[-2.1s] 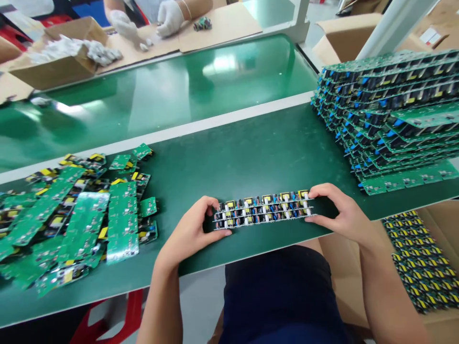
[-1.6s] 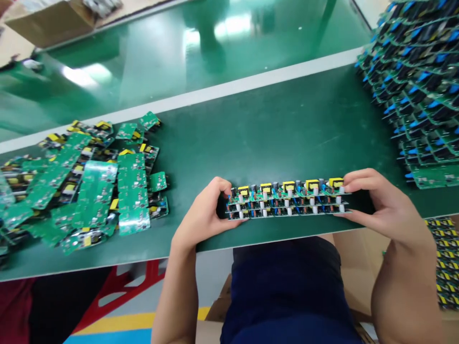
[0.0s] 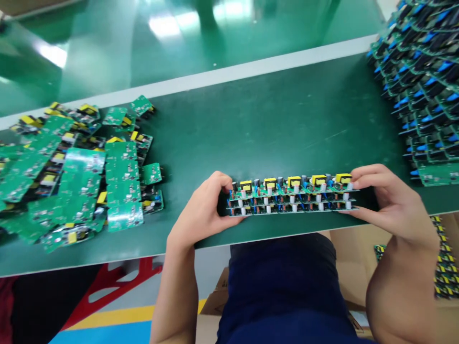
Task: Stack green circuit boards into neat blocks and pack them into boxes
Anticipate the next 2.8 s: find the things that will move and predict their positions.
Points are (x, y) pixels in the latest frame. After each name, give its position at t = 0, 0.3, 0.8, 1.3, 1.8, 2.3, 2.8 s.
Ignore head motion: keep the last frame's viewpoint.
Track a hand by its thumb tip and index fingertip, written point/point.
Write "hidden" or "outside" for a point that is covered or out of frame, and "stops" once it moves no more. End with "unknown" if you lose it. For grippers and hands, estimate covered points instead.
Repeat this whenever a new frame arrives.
green circuit board strip: (293, 183) (290, 184) (287, 182) (294, 178) (269, 149) (294, 105) (197, 123)
stacked pair of green circuit board strips: (293, 203) (290, 202) (286, 197) stops
left hand: (241, 208)/(232, 195) (241, 208)/(232, 194) (242, 206)/(233, 191) (242, 186)/(245, 172) (266, 151)/(263, 145) (261, 98)/(277, 113) (207, 135)/(213, 164)
right hand: (343, 204)/(350, 187) (342, 207)/(349, 188) (340, 204)/(347, 186) (350, 176)/(337, 169) (273, 149)/(276, 152) (297, 29)/(299, 46) (167, 94)/(171, 42)

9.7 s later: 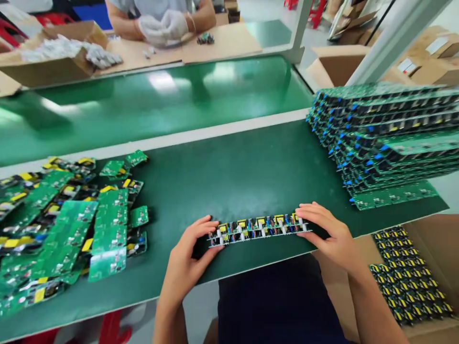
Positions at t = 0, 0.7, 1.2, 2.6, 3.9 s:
stacked pair of green circuit board strips: (258, 228) (258, 228) (258, 229) outside outside
left hand: (218, 243)/(213, 231) (217, 245)/(211, 235) (218, 245)/(212, 236) (375, 148)/(374, 114) outside/(418, 133)

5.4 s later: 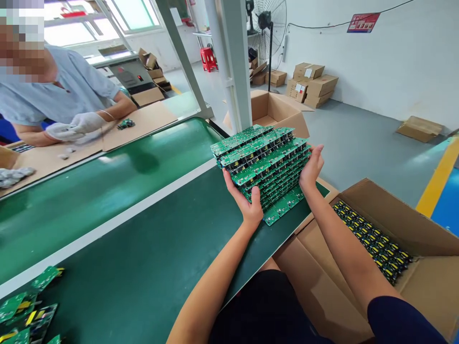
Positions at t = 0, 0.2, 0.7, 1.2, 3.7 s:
pair of green circuit board strips: hidden hidden hidden (376, 236) (351, 221)
left hand: (254, 188)/(225, 171) (255, 189)/(226, 171) (250, 231)/(248, 213) (270, 249)/(264, 221) unknown
right hand: (325, 144)/(299, 144) (323, 144)/(299, 148) (322, 167)/(311, 165) (303, 186)/(296, 179) (349, 222)/(352, 217)

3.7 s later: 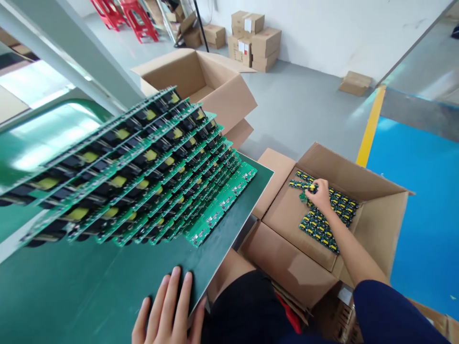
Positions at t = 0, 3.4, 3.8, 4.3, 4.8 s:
pair of green circuit board strips: (310, 188) (73, 320) (73, 316) stops
pair of green circuit board strips: (337, 207) (313, 201) outside outside outside
right hand: (308, 190)/(310, 185) (315, 209)/(327, 198) outside outside/(132, 318) (127, 315)/(111, 325)

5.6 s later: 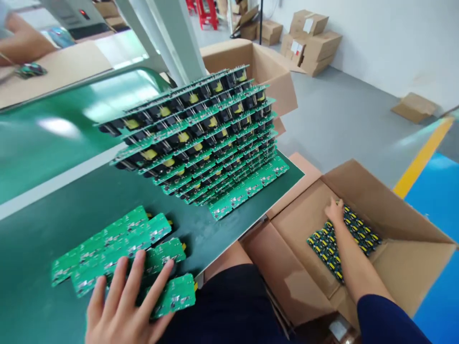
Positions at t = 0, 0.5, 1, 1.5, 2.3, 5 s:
pair of green circuit board strips: (147, 282) (149, 278) (136, 290) (69, 323) (98, 308) hidden
small green circuit board: (337, 203) (321, 203) (277, 231) (58, 315) (103, 282) hidden
left hand: (168, 291)/(169, 266) (183, 291)/(175, 258) (185, 290)/(168, 255) (143, 327)/(67, 298) (128, 333)/(95, 293) outside
right hand: (324, 204)/(328, 202) (312, 201)/(322, 203) (272, 243)/(281, 228) (79, 331)/(70, 330) (120, 286)/(121, 254) unknown

